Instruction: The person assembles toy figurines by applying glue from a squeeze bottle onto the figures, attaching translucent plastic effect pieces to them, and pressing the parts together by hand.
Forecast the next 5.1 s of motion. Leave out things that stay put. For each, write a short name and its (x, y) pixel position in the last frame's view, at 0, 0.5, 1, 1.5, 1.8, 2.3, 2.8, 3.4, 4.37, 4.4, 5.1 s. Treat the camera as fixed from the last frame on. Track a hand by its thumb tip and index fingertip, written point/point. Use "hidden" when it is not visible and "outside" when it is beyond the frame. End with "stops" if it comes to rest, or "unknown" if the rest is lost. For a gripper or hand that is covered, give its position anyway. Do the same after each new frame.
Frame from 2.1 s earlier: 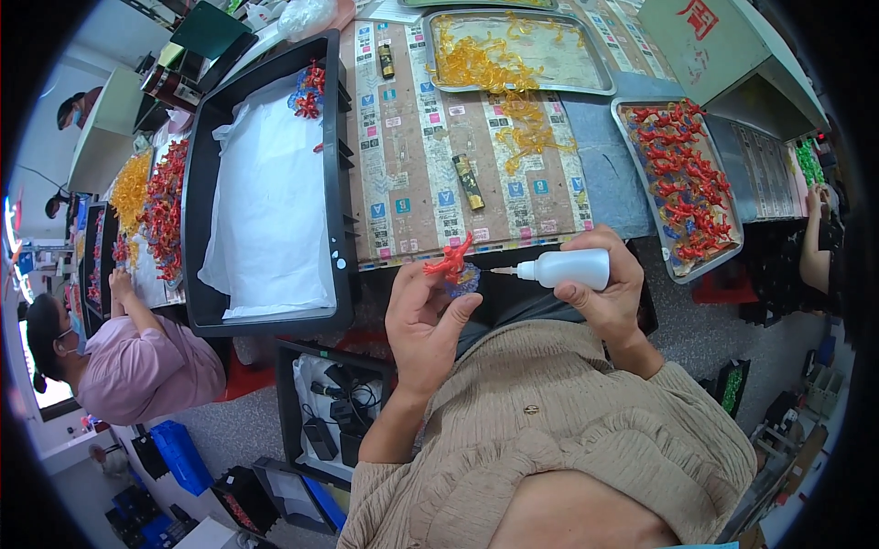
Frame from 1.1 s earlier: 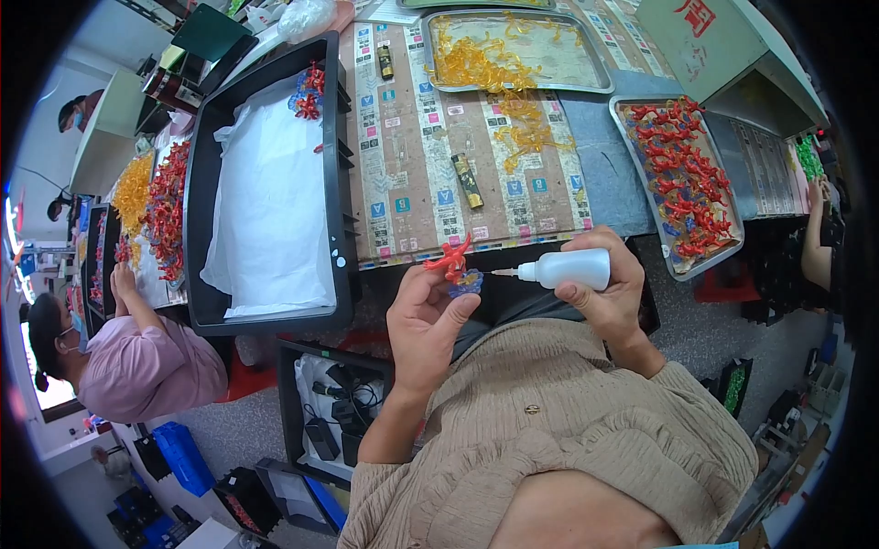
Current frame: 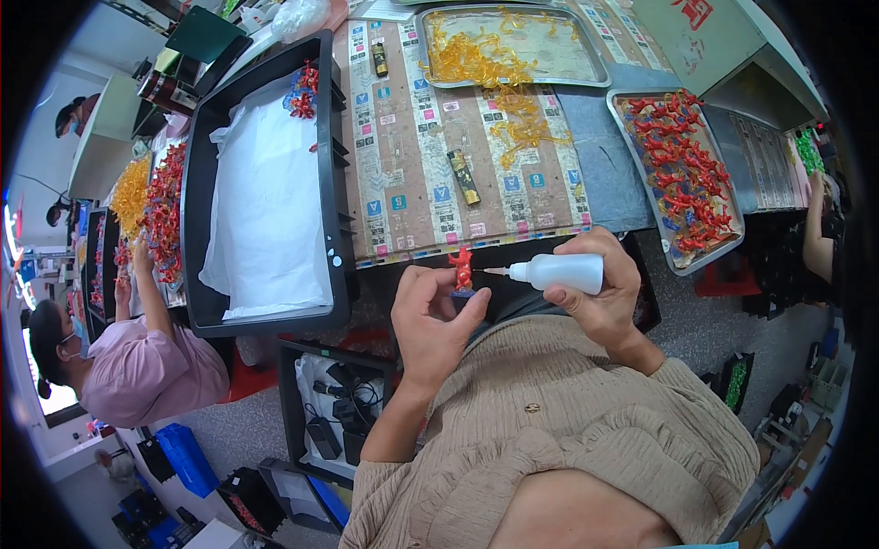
white glue squeeze bottle: (560, 273) (550, 273) (552, 267) (502, 199) (494, 196) stops
red figurine with blue base: (463, 272) (464, 271) (463, 269) (442, 276) (449, 275) (457, 276) (456, 269) (487, 270) (502, 277) (502, 277) (508, 282)
translucent yellow effect piece: hidden hidden hidden hidden hidden hidden (531, 133) (508, 275) (493, 287) stops
left hand: (485, 295)/(461, 276) (478, 293)/(460, 275) (477, 294)/(459, 272) (460, 300)/(441, 277) (463, 301)/(449, 281) (471, 302)/(459, 282) (462, 295)/(459, 272) (491, 303)/(485, 268) (512, 311)/(506, 284) (511, 311)/(506, 283) (515, 311)/(510, 291)
right hand: (540, 298)/(560, 253) (530, 298)/(551, 253) (532, 288)/(554, 247) (501, 218)/(512, 184) (497, 213)/(501, 179) (506, 131)/(491, 130) (546, 143)/(540, 128) (527, 293)/(522, 274) (530, 299)/(524, 284) (530, 299)/(524, 283) (531, 306)/(527, 293)

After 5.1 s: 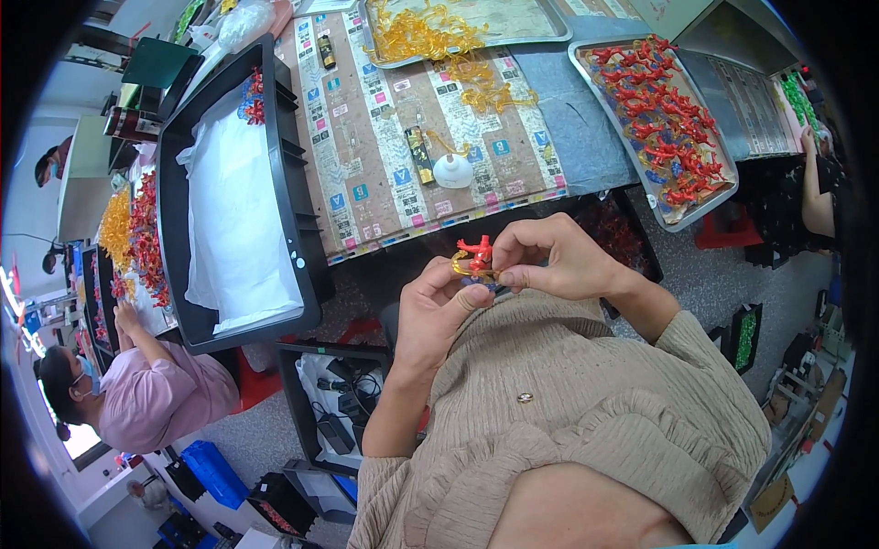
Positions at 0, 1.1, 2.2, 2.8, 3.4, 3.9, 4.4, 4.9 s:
right hand: (506, 282)/(500, 269) (509, 280)/(505, 270) (520, 278)/(513, 262) (518, 274)/(519, 266) (506, 273)/(499, 261) (504, 272)/(507, 260) (503, 276)/(507, 266) (505, 280)/(509, 271)

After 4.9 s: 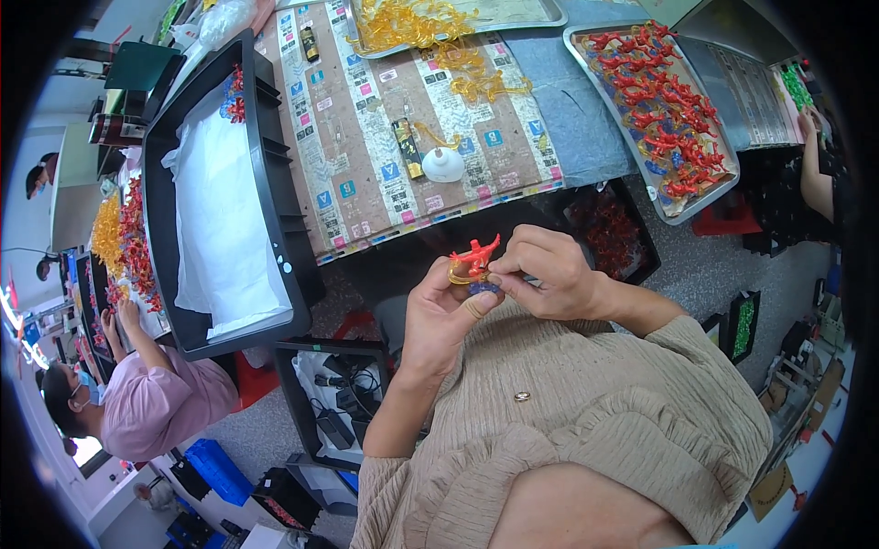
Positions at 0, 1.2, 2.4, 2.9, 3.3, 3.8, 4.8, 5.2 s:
red figurine with blue base: (478, 262) (475, 254) (484, 208) (492, 202) (497, 202) (497, 204) (511, 223) (513, 220)
translucent yellow effect piece: (464, 276) (453, 259) (494, 218) (507, 212) (513, 208) hidden hidden hidden
left hand: (498, 297)/(489, 263) (457, 262)/(478, 259) (487, 228)/(478, 200) (494, 223)/(487, 203) (502, 220)/(497, 210) (499, 220)/(491, 204) (513, 248)/(504, 222) (515, 246)/(508, 218)
right hand: (499, 279)/(503, 270) (503, 274)/(494, 261) (495, 228)/(500, 224) (510, 216)/(518, 218) (518, 212)/(523, 216) (509, 216)/(508, 210) (523, 235)/(491, 231) (526, 234)/(494, 230)

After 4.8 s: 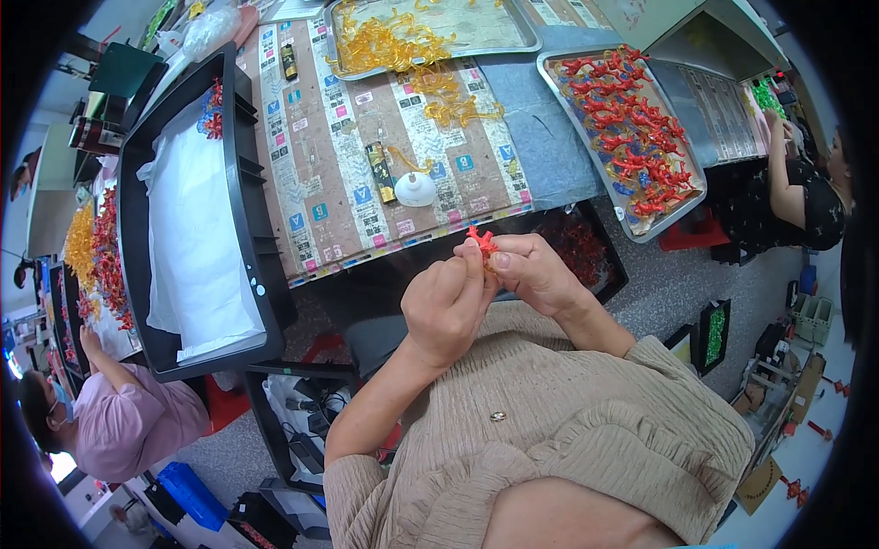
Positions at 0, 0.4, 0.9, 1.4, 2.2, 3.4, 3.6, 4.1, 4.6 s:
red figurine with blue base: (482, 246) (484, 243) (485, 244) (485, 243) (481, 242) (661, 118) hidden hidden hidden
left hand: (484, 270)/(476, 245) (486, 268)/(479, 242) (486, 268)/(480, 247) (486, 264)/(481, 244) (451, 254)/(471, 243) (293, 329)/(301, 299) (212, 302)/(212, 280) (239, 192)/(225, 168) (262, 154)/(253, 131)
right hand: (495, 258)/(462, 254) (497, 257)/(465, 253) (496, 257)/(466, 254) (495, 254)/(466, 254) (503, 257)/(503, 252) (671, 121)/(675, 116) (675, 128)/(676, 120) (675, 146)/(672, 133) (629, 149)/(624, 137)

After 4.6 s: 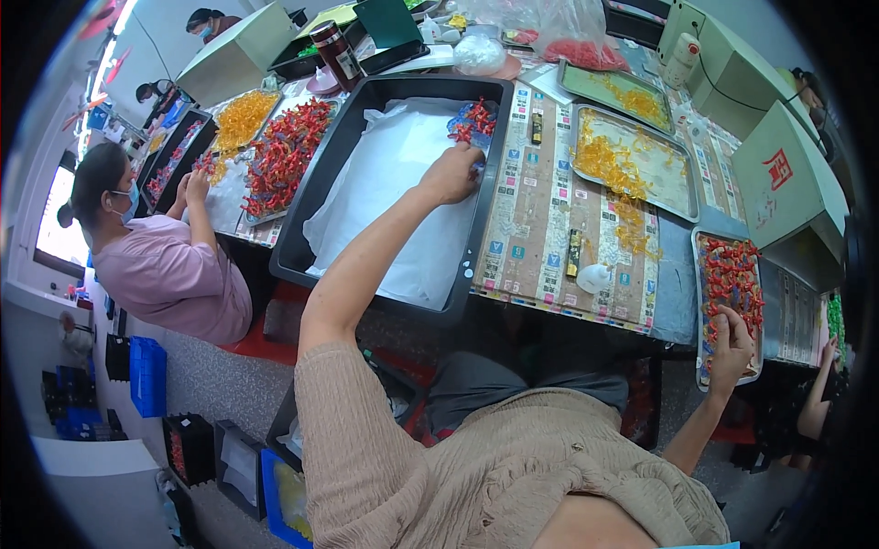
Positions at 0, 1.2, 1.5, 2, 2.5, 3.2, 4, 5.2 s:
white glue squeeze bottle: (593, 277) (593, 277) (593, 277) (597, 289) (640, 351) (628, 352) stops
red figurine with blue base: (475, 167) (570, 336) (560, 337) (537, 329) (549, 328) (549, 328) (552, 327) (553, 339)
left hand: (479, 180)/(481, 158) (552, 348)/(560, 326) (548, 364)/(559, 334) (537, 354)/(535, 322) (551, 357)/(545, 319) (552, 358)/(545, 322) (544, 347)/(547, 323) (558, 360)/(549, 340)
right hand: (723, 317)/(723, 307) (581, 339)/(580, 322) (586, 329)/(592, 306) (589, 298)/(606, 268) (623, 367)/(641, 335) (611, 370)/(629, 339) stops

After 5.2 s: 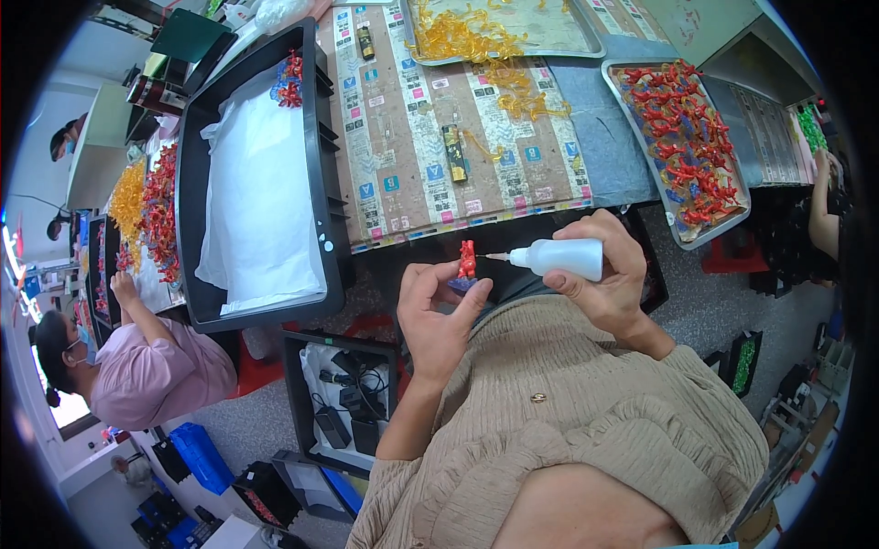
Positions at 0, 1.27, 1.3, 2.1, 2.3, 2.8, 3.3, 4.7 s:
white glue squeeze bottle: (560, 258) (486, 180) (485, 179) (449, 169) stops
red figurine with blue base: (466, 265) (442, 270) (442, 269) (452, 264) (460, 262) (490, 251) (501, 256) (512, 263)
translucent yellow effect piece: (479, 145) (479, 145) (479, 145) (475, 142) (491, 152) (525, 224) (534, 229) (517, 271)
left hand: (486, 284)/(465, 266) (439, 286)/(437, 271) (436, 287)/(435, 272) (442, 280)/(444, 265) (450, 282)/(453, 262) (474, 274)/(490, 244) (482, 280)/(502, 250) (512, 298)/(509, 262)
right hand: (544, 285)/(559, 237) (487, 198)/(493, 166) (484, 196)/(490, 164) (498, 164)/(490, 150) (510, 156)/(508, 149) (536, 226)/(532, 215) (522, 257)/(515, 244) (538, 285)/(532, 264)

